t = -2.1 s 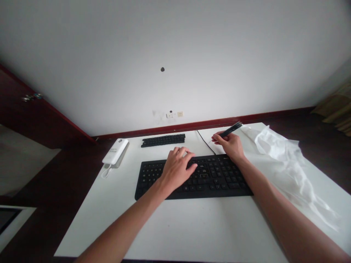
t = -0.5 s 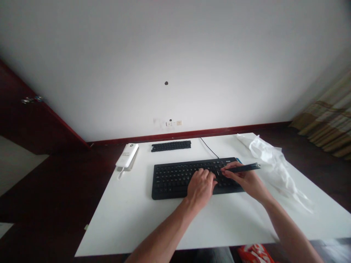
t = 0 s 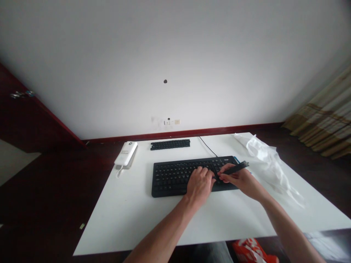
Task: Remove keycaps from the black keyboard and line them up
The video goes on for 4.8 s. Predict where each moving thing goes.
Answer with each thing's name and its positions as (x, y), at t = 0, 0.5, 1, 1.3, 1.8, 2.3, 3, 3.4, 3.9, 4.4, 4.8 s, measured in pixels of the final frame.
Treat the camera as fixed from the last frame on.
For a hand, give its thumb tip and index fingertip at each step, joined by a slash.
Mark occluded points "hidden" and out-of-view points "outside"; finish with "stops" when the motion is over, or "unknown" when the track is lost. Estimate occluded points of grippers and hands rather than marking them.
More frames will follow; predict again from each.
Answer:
black pen-shaped prying tool: (235, 169) (226, 163) (235, 168) (235, 167) (255, 166) (253, 169) stops
right hand: (220, 175)/(221, 173) (215, 172)/(218, 170) (220, 173)/(222, 172) (221, 172)/(223, 170) (233, 163)/(236, 163) (232, 165)/(234, 166) stops

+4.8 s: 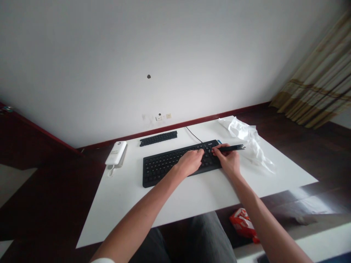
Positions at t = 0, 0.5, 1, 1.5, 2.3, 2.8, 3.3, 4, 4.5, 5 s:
black pen-shaped prying tool: (230, 148) (230, 148) (229, 148) (230, 148) (214, 154) (209, 157) (217, 139) (208, 127) stops
small black keycap: hidden hidden hidden (184, 149) hidden hidden (180, 150) (170, 146) (175, 143) (176, 141)
left hand: (200, 162)/(203, 158) (202, 164)/(205, 162) (199, 155)/(202, 155) (183, 153)/(186, 150) (189, 167)/(195, 164) (190, 168)/(195, 164) (179, 156)/(187, 150) (173, 151)/(172, 149) (173, 146)/(175, 146) (175, 144)/(176, 143)
right hand: (214, 148)/(216, 148) (214, 148)/(216, 148) (213, 148)/(216, 148) (213, 148)/(216, 148) (199, 158)/(203, 158) (197, 161)/(199, 161) (200, 142)/(203, 143) (195, 130)/(198, 131) stops

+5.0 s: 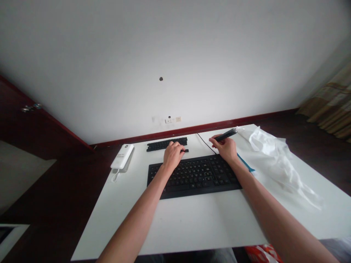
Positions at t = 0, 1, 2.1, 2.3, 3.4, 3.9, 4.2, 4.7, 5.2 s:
black pen-shaped prying tool: (225, 136) (225, 135) (224, 136) (224, 137) (195, 141) (165, 164) (164, 169) (162, 174) (159, 174)
small black keycap: (186, 150) (186, 146) (187, 146) (187, 146) (180, 148) stops
left hand: (184, 152)/(185, 151) (184, 148)/(184, 148) (184, 147)/(184, 148) (184, 147)/(184, 146) (156, 198)/(152, 182) stops
right hand: (209, 138)/(211, 140) (210, 139)/(211, 139) (209, 139)/(211, 140) (209, 139)/(211, 140) (186, 141)/(185, 145) (153, 170)/(155, 171) (153, 176)/(155, 178) (152, 182)/(153, 183) (151, 183)/(151, 185)

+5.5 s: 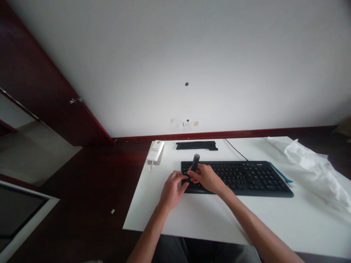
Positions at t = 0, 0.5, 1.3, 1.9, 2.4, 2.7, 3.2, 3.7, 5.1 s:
black pen-shaped prying tool: (195, 164) (190, 161) (196, 179) (198, 179) (197, 162) (198, 162) (200, 168) stops
right hand: (189, 172)/(189, 175) (187, 170)/(189, 176) (191, 182)/(188, 181) (192, 181)/(188, 180) (191, 169)/(193, 174) (193, 170)/(194, 174) stops

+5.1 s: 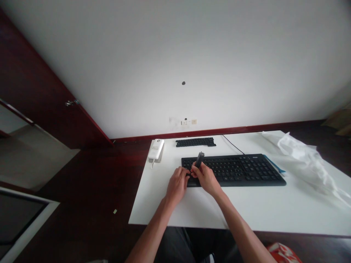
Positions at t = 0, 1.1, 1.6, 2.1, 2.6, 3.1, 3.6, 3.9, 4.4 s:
black pen-shaped prying tool: (199, 161) (219, 150) (222, 149) stops
small black keycap: hidden hidden hidden hidden hidden hidden (187, 166) (179, 162) (180, 155)
left hand: (188, 176)/(191, 176) (193, 176)/(195, 170) (193, 174)/(199, 166) (192, 176)/(197, 166) (191, 176)/(197, 167) (192, 176)/(198, 169) (187, 170)/(190, 165) (178, 164)/(180, 160) (178, 157)/(181, 157)
right hand: (193, 166)/(193, 169) (211, 152)/(209, 155) (215, 151)/(211, 155) stops

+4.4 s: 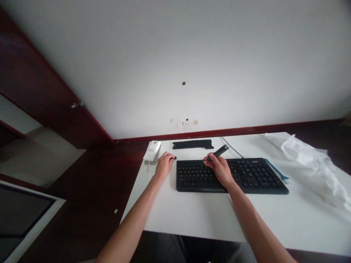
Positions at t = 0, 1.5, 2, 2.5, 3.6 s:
black pen-shaped prying tool: (219, 152) (216, 153) (213, 154) (195, 167) (191, 170)
small black keycap: (175, 158) (174, 150) stops
left hand: (173, 159)/(176, 159) (174, 152)/(173, 146) stops
right hand: (210, 154)/(208, 157) (208, 154)/(206, 157) (204, 155)/(203, 159) (186, 173)/(186, 174) (183, 175)/(185, 176)

